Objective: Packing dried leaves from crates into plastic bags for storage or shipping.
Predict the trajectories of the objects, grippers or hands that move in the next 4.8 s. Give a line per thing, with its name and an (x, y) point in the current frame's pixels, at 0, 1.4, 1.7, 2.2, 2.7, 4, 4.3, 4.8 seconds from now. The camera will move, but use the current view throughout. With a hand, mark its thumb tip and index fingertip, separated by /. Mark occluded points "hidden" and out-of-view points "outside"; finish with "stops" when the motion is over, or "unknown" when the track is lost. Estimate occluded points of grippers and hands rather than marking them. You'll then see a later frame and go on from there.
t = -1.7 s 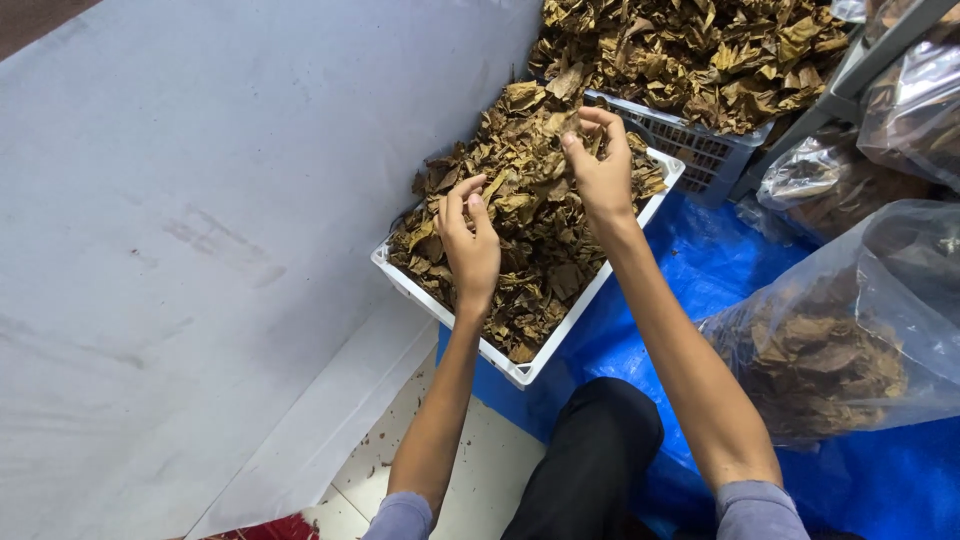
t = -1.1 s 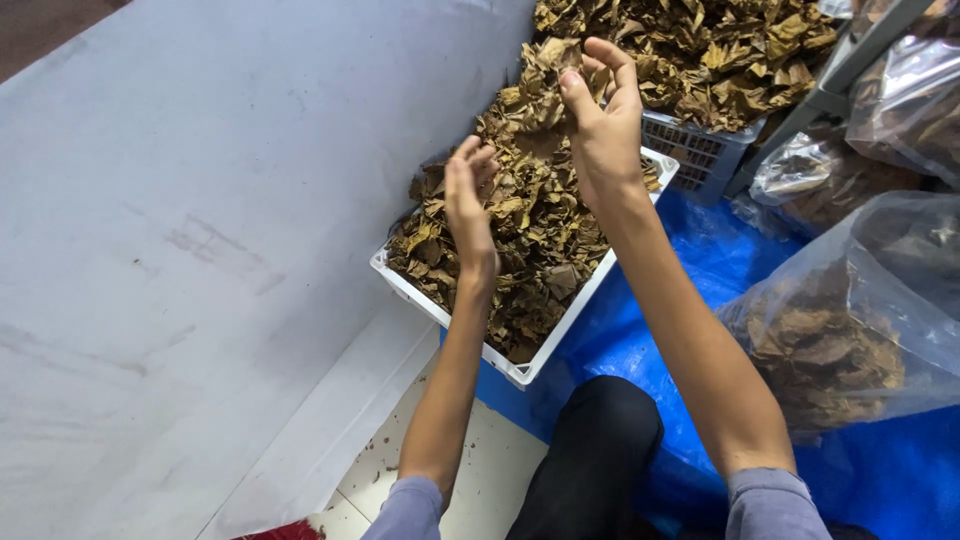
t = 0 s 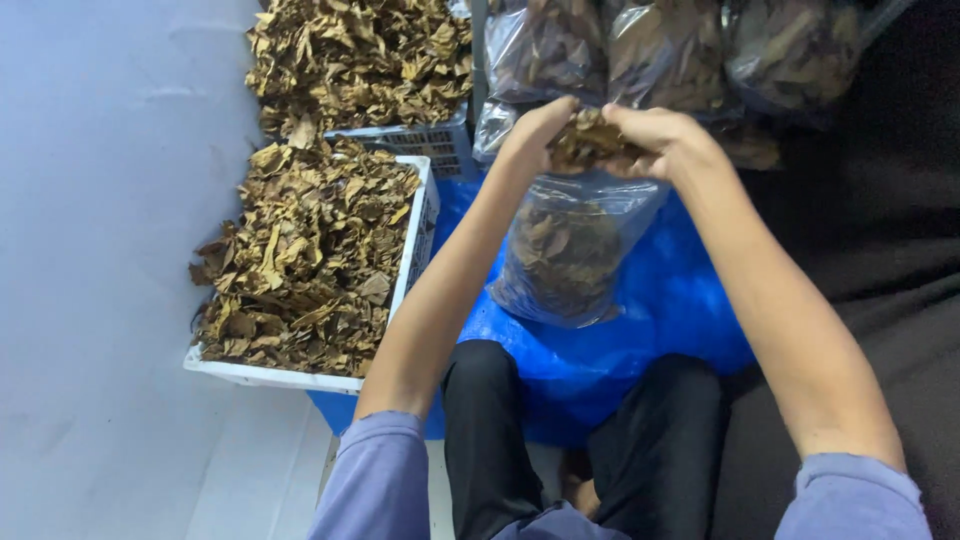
clear plastic bag partly filled with dried leaves: (573, 247) (565, 242) (545, 229) (554, 225) (566, 253) (560, 249) (575, 250) (581, 252)
handful of dried leaves: (590, 141) (569, 191) (536, 245) hidden hidden hidden hidden hidden
left hand: (586, 100)/(575, 113) (584, 193)/(606, 186) (556, 238)/(548, 237) (563, 241)/(559, 239) (585, 291)/(577, 288) (582, 260)/(597, 225) (542, 254)/(503, 190) (502, 236)/(518, 233)
right hand: (610, 109)/(619, 129) (607, 224)/(609, 211) (574, 260)/(574, 265) (571, 297)/(569, 284) (577, 322)/(570, 319) (603, 312)/(598, 298) (610, 316)/(607, 304) (562, 281)/(533, 254)

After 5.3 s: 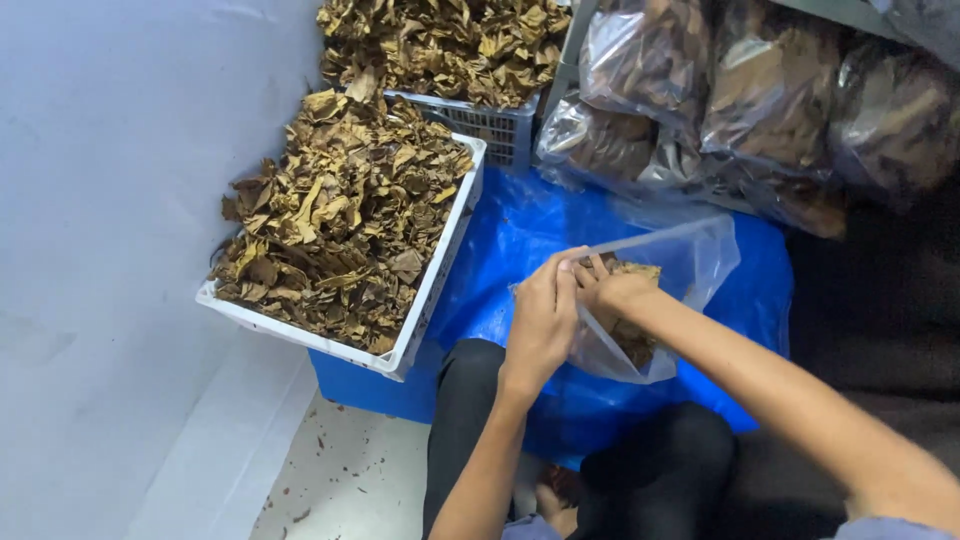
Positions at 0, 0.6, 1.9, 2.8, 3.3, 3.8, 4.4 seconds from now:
clear plastic bag partly filled with dried leaves: (630, 297) (605, 293) (631, 261) (643, 263) (635, 279) (642, 267) (630, 265)
left hand: (561, 267)/(588, 253) (562, 249)/(581, 231) (568, 160)/(561, 158) (585, 160)/(578, 170) (559, 159)/(565, 160) (410, 287)/(413, 270) (279, 407)/(281, 391)
right hand: (606, 310)/(570, 286) (592, 290)/(583, 260) (741, 260)/(683, 241) (794, 231)/(784, 218) (816, 239)/(783, 227) (812, 249)/(781, 209) (797, 202)/(778, 196)

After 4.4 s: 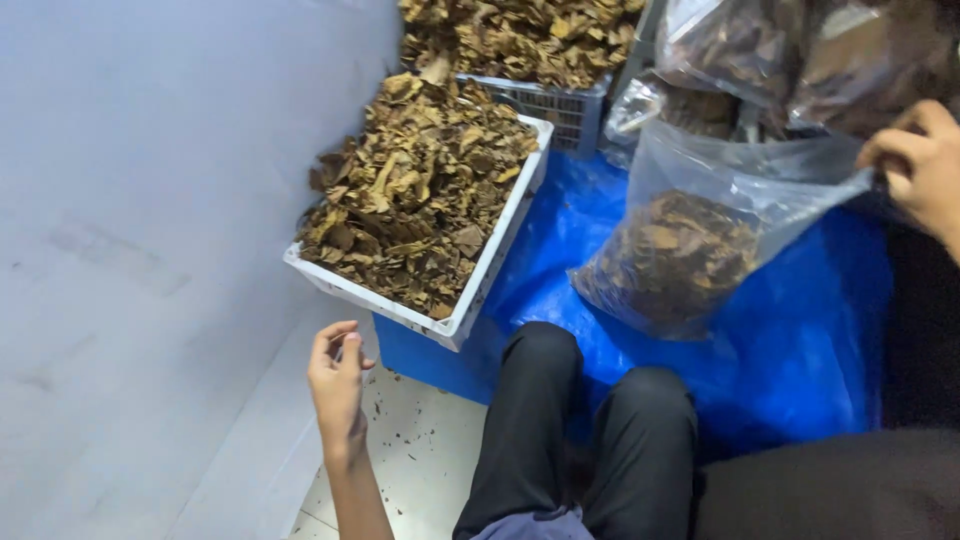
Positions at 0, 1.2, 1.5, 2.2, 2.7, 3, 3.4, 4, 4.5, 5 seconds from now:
handful of dried leaves: hidden hidden (365, 187) (379, 188) (390, 150) (395, 144) (387, 154) (408, 150) (508, 93) (815, 125)
left hand: (356, 337)/(357, 324) (349, 281)/(346, 270) (332, 192)/(308, 174) (348, 177)/(344, 168) (343, 145)/(343, 130) (353, 145)/(356, 130) (330, 146)/(363, 137) (356, 124)/(389, 116) (467, 54)/(490, 38) (795, 75)/(819, 89)
right hand: (883, 164)/(860, 158) (480, 274)/(482, 237) (391, 190)/(426, 144) (381, 206)/(385, 179) (390, 135)/(400, 107) (410, 113)/(420, 89) (394, 118)/(402, 94) (422, 127)/(419, 122) (535, 87)/(537, 76) (846, 82)/(809, 128)

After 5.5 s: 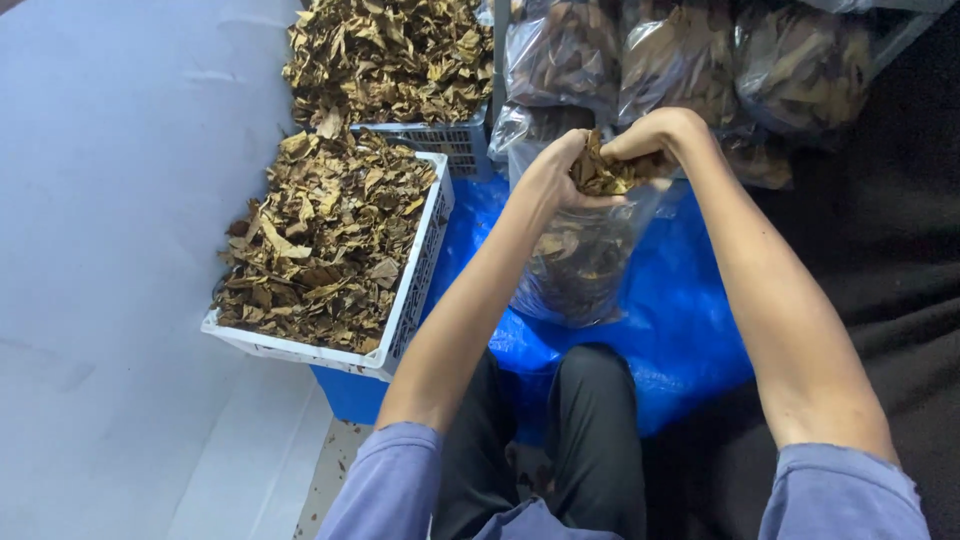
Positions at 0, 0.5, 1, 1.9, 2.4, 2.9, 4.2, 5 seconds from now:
clear plastic bag partly filled with dried leaves: (581, 243) (581, 243) (581, 243) (579, 223) (584, 242) (575, 236) stops
handful of dried leaves: (610, 168) (586, 191) (606, 199) hidden hidden hidden hidden hidden
left hand: (601, 131)/(601, 157) (586, 166)/(575, 184) (591, 204)/(588, 199) (622, 240)/(625, 231) (605, 266)/(598, 261) (588, 232)/(593, 231) (420, 278)/(429, 268) (397, 299)/(408, 290)
right hand: (593, 177)/(635, 149) (608, 193)/(631, 171) (660, 171)/(653, 168) (641, 233)/(635, 224) (623, 252)/(616, 271) (633, 250)/(629, 237) (551, 271)/(593, 207) (523, 290)/(563, 225)

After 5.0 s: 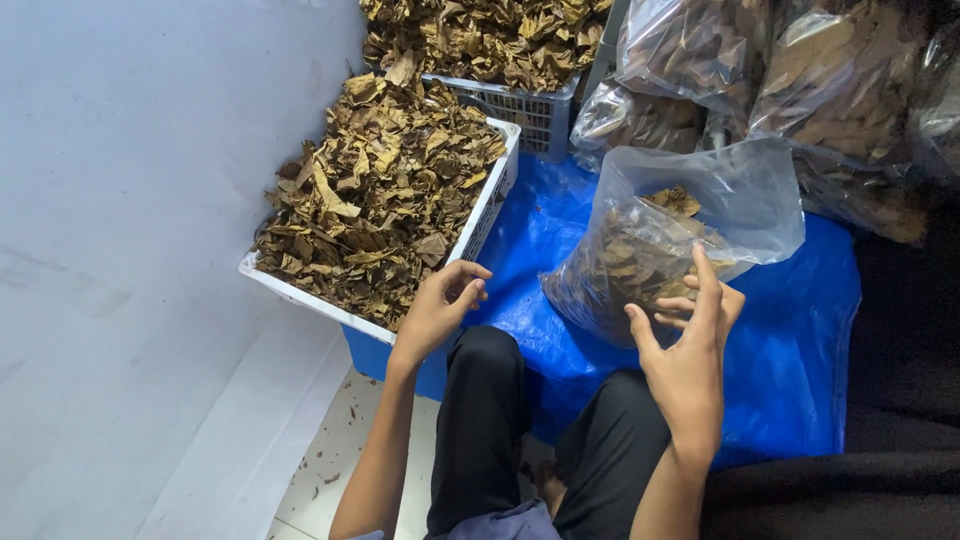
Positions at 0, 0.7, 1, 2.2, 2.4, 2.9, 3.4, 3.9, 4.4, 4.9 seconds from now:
handful of dried leaves: hidden hidden (345, 172) (361, 144) (365, 142) (409, 125) (722, 149) (732, 208) (694, 231) hidden
left hand: (479, 284)/(491, 277) (302, 213)/(292, 198) (307, 168)/(304, 158) (350, 159)/(361, 156) (375, 139)/(386, 138) (441, 135)/(453, 135) (701, 148)/(696, 157) (728, 156)/(727, 179) (731, 129)/(735, 144) (390, 210)/(386, 192)
right hand: (632, 309)/(700, 247) (399, 224)/(416, 190) (368, 163)/(385, 135) (386, 153)/(376, 133) (381, 152)/(372, 129) (403, 146)/(397, 109) (713, 136)/(716, 118) (754, 180)/(745, 180) (747, 136)/(752, 123) (453, 208)/(456, 195)

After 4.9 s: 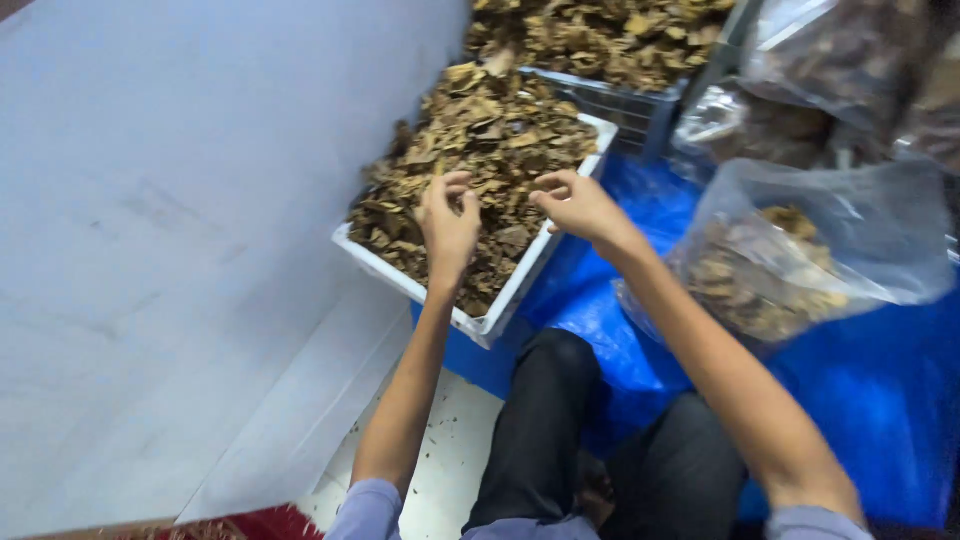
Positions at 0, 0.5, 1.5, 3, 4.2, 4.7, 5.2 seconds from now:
handful of dried leaves: hidden (439, 209) (469, 160) (862, 217) hidden hidden hidden
left hand: (472, 194)/(469, 175) (414, 192)/(400, 182) (425, 156)/(436, 149) (933, 163)/(873, 179) (426, 182)/(403, 166) (427, 159)/(406, 144) (455, 160)/(446, 146)
right hand: (535, 198)/(538, 185) (434, 214)/(460, 182) (480, 157)/(481, 133) (896, 215)/(907, 201) (546, 187)/(549, 164) (464, 168)/(498, 141) (482, 169)/(476, 154)

